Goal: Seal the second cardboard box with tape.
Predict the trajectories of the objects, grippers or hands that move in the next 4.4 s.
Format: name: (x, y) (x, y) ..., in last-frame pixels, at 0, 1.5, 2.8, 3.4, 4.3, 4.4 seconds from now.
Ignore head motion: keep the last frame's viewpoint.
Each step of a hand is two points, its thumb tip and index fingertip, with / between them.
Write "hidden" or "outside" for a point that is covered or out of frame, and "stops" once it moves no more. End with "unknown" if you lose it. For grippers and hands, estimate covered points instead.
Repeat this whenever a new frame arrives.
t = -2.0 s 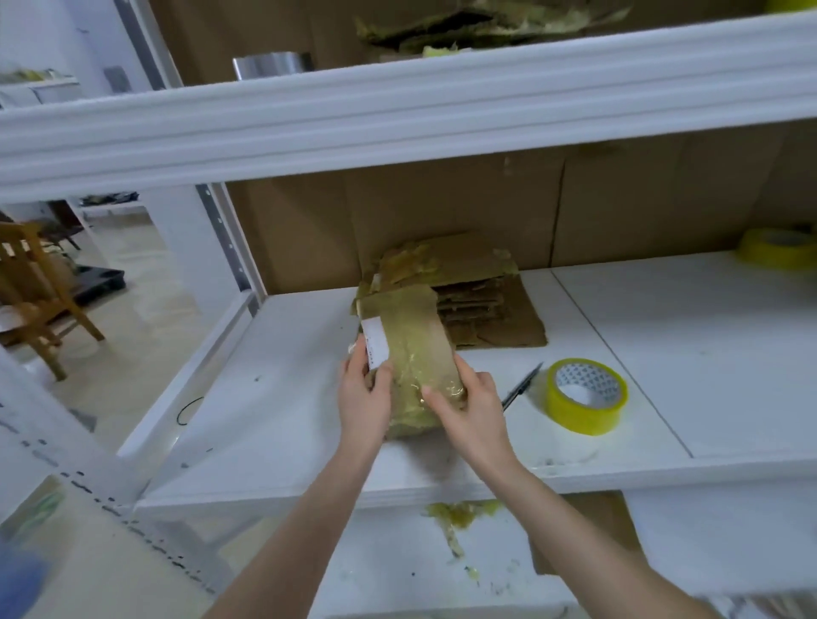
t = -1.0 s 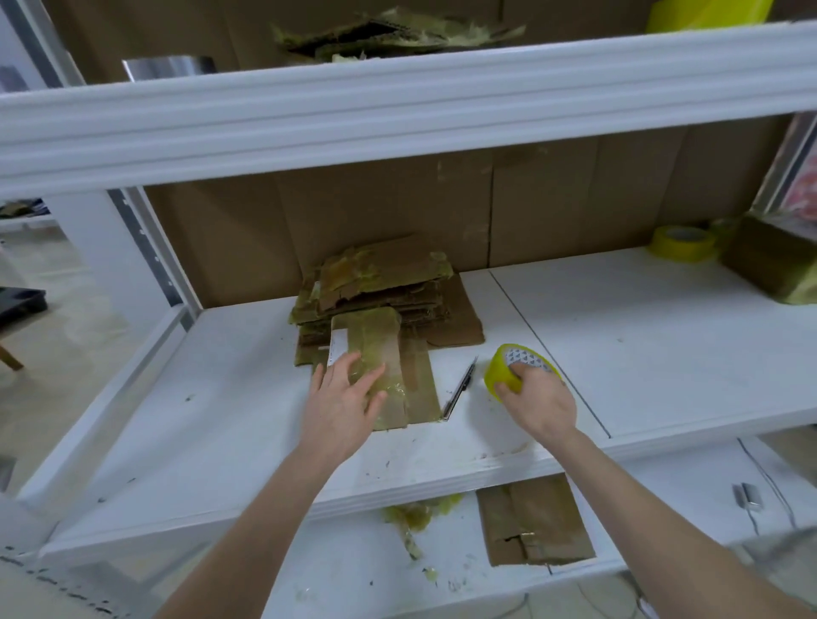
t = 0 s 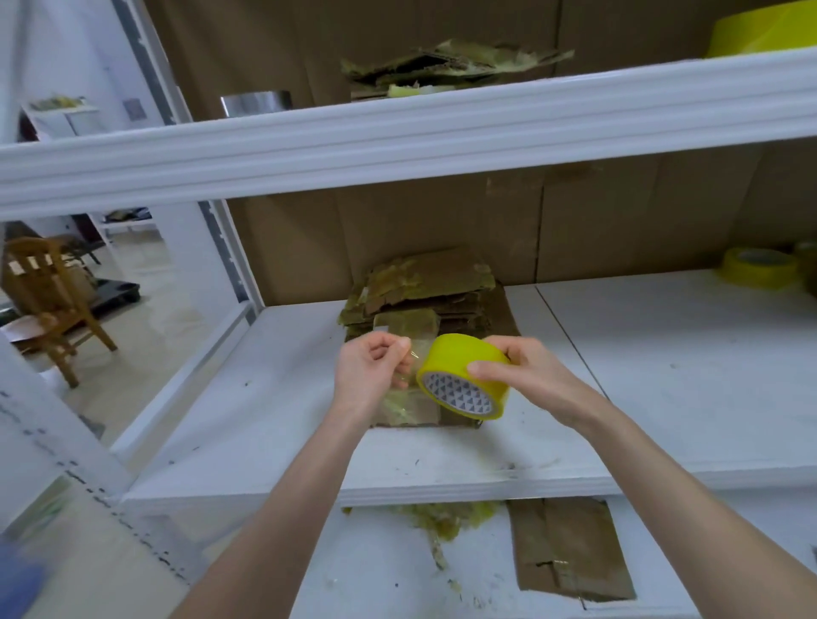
slim utility knife: (484, 398) (484, 398) (484, 398) (524, 381) (409, 339) (420, 352)
left hand: (402, 342)/(408, 352) (348, 383)/(354, 385) (404, 399)/(417, 367) (403, 383)/(401, 353) (393, 359)/(396, 357) (399, 372)/(398, 372)
right hand: (458, 371)/(467, 376) (440, 369)/(452, 353) (506, 409)/(509, 407) (551, 403)/(551, 409) (450, 387)/(464, 369) (448, 389)/(458, 373)

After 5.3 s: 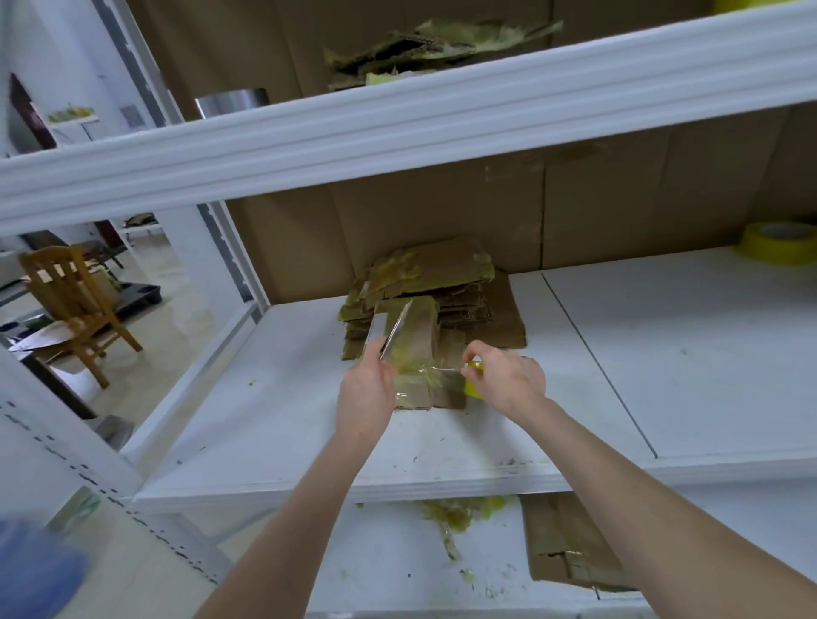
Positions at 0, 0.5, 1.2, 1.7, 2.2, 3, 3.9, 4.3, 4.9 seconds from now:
yellow tape roll: (480, 376) (478, 378) (478, 381) (489, 380) (487, 376) (564, 366) (528, 375) (564, 385) (556, 394)
slim utility knife: (394, 332) (418, 391) hidden hidden hidden (492, 408) stops
left hand: (378, 360)/(389, 338) (402, 410)/(420, 378) (413, 409)/(435, 380) (417, 413)/(431, 401) (403, 411)/(427, 365) (486, 371)/(498, 361) (505, 347)/(489, 360) (350, 374)/(361, 360) (379, 380)/(364, 347)
right hand: (466, 359)/(466, 357) (469, 356)/(469, 363) (469, 358)/(469, 364) (481, 354)/(480, 361) (482, 353)/(481, 360) (557, 342)/(557, 343) (518, 350)/(513, 346) (524, 391)/(524, 383) (407, 378)/(439, 343)

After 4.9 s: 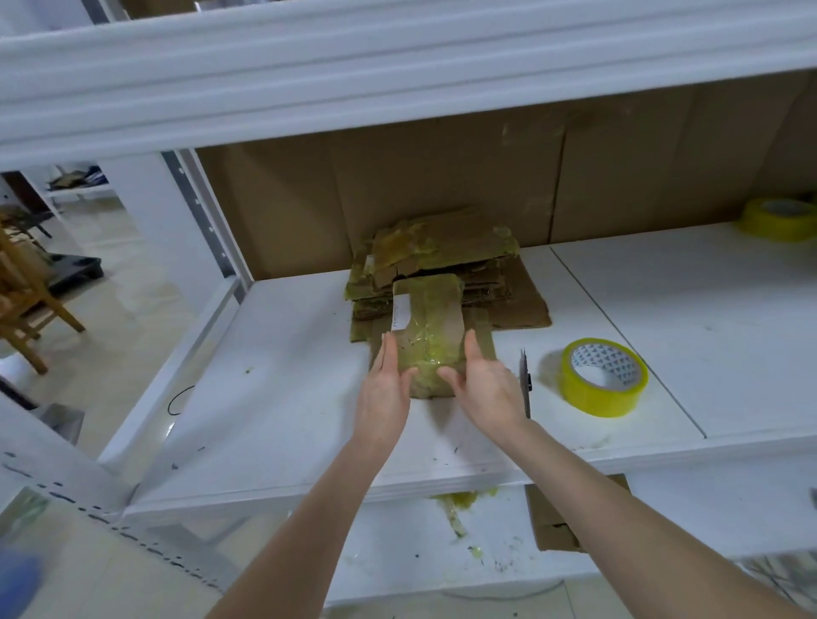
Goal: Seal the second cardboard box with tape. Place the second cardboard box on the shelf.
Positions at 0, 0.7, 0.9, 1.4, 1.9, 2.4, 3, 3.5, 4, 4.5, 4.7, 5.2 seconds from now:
small taped cardboard box with white label: (428, 336) (417, 360) (416, 358) (418, 357) (410, 366) (408, 366) (448, 273) (699, 251) (816, 252) (803, 248) (804, 252) (804, 245)
left hand: (410, 366)/(389, 329) (371, 386)/(375, 358) (386, 366)/(373, 346) (387, 389)/(369, 350) (412, 368)/(371, 337) (406, 363)/(365, 330) (417, 293)/(408, 278) (715, 272)/(712, 274) outside outside outside outside
right hand: (442, 363)/(472, 323) (445, 385)/(457, 407) (435, 359)/(459, 406) (430, 385)/(458, 377) (454, 324)/(480, 315) (434, 316)/(443, 345) (472, 303)/(473, 308) outside outside outside outside outside

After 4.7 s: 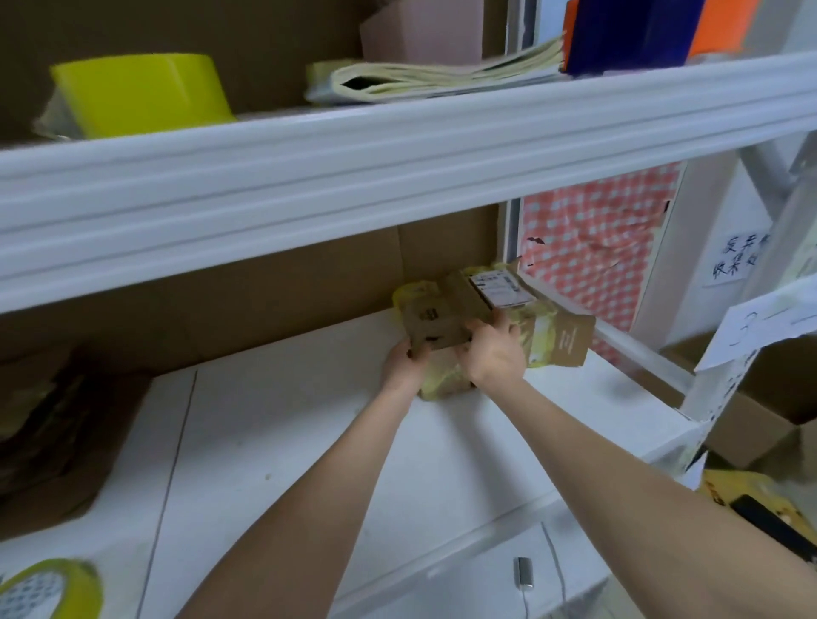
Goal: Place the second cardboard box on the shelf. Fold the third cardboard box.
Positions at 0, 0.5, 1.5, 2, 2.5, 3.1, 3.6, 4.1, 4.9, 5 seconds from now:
brown cardboard box with tape remnants: (32, 387) (32, 387) (32, 387) (32, 387) (30, 386) outside outside outside outside outside
left hand: (427, 343)/(430, 346) (355, 402)/(338, 360) outside outside outside outside outside outside outside outside
right hand: (466, 345)/(464, 322) (403, 396)/(403, 366) outside outside/(23, 417) outside outside outside outside outside outside

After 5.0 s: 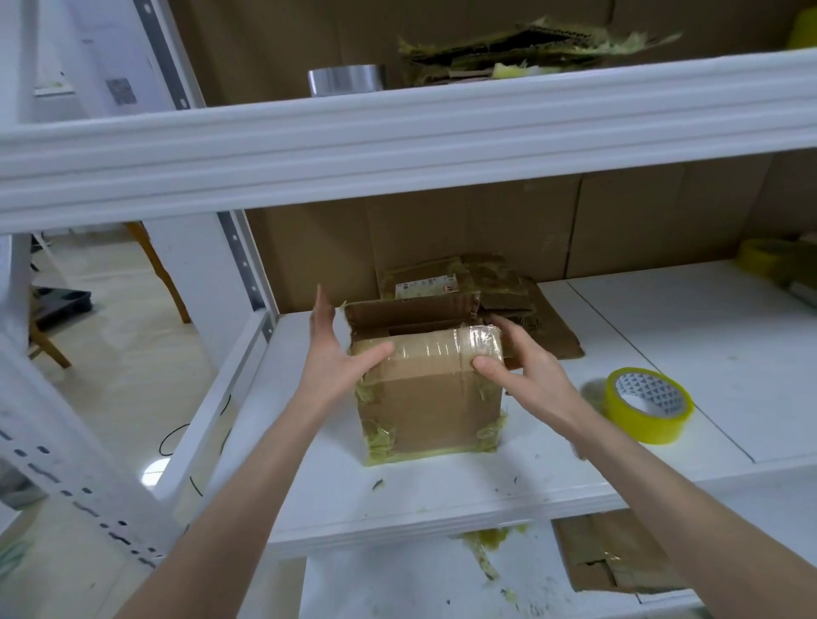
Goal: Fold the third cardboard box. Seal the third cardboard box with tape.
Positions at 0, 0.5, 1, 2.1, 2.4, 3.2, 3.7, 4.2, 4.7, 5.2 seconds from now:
yellow tape roll: (647, 405) (647, 405) (647, 405) (647, 405) (646, 399) (454, 307) (431, 298) (438, 300) (430, 307) (431, 305)
left hand: (393, 340)/(332, 282) (399, 357)/(395, 328) (392, 344)/(393, 321) (444, 364)/(426, 328) (447, 367)/(429, 324) (402, 275)/(396, 300) (377, 281)/(379, 302) (332, 316)/(335, 337) (347, 341)/(344, 343) (430, 373)/(390, 317)
right hand: (474, 357)/(486, 319) (463, 350)/(466, 310) (452, 343)/(455, 314) (517, 329)/(518, 319) (626, 408)/(631, 406) (416, 264)/(422, 271) (422, 297)/(435, 270) (411, 293)/(423, 258) (398, 303)/(402, 266) (419, 303)/(412, 255)

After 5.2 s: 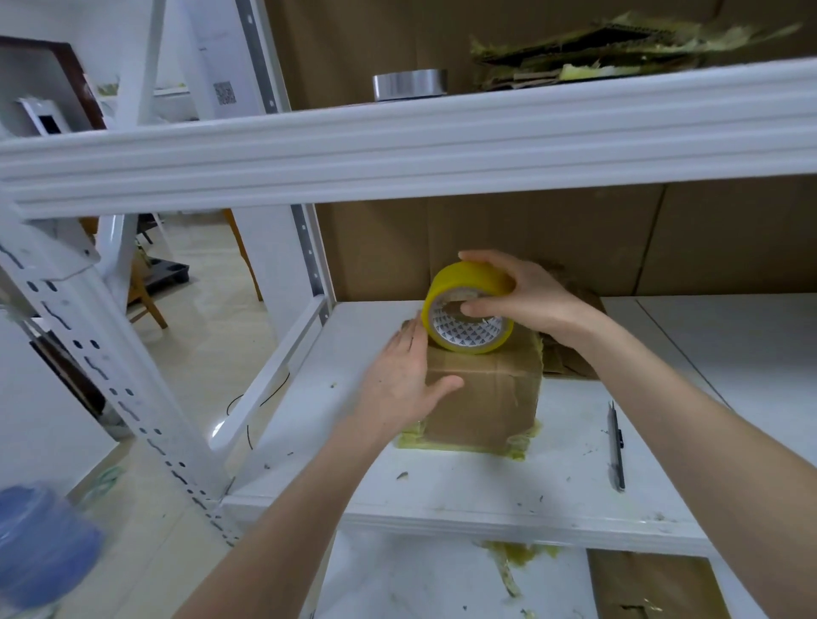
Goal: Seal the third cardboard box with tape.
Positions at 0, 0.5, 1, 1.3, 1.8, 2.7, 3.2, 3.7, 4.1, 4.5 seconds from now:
yellow tape roll: (468, 308) (544, 304) (568, 304) (557, 303) (624, 354) (605, 341) (660, 354) (689, 362) stops
brown cardboard box with tape remnants: (466, 389) (471, 386) (480, 379) (473, 384) (477, 378) (472, 368) (480, 370) (486, 370) stops
left hand: (463, 375)/(431, 316) (441, 373)/(433, 317) (507, 374)/(483, 308) (495, 377)/(470, 320) (480, 370)/(480, 318) (556, 364)/(535, 305) (543, 365)/(535, 315) (555, 369)/(544, 317) (639, 435)/(595, 416) (598, 442)/(589, 432)
right hand: (457, 305)/(457, 256) (503, 280)/(508, 257) (548, 291)/(566, 274) (549, 294)/(557, 265) (594, 334)/(592, 308) (577, 307)/(576, 305) (596, 327)/(593, 324) (607, 325)/(603, 330) (606, 321)/(609, 329) (611, 323)/(612, 329)

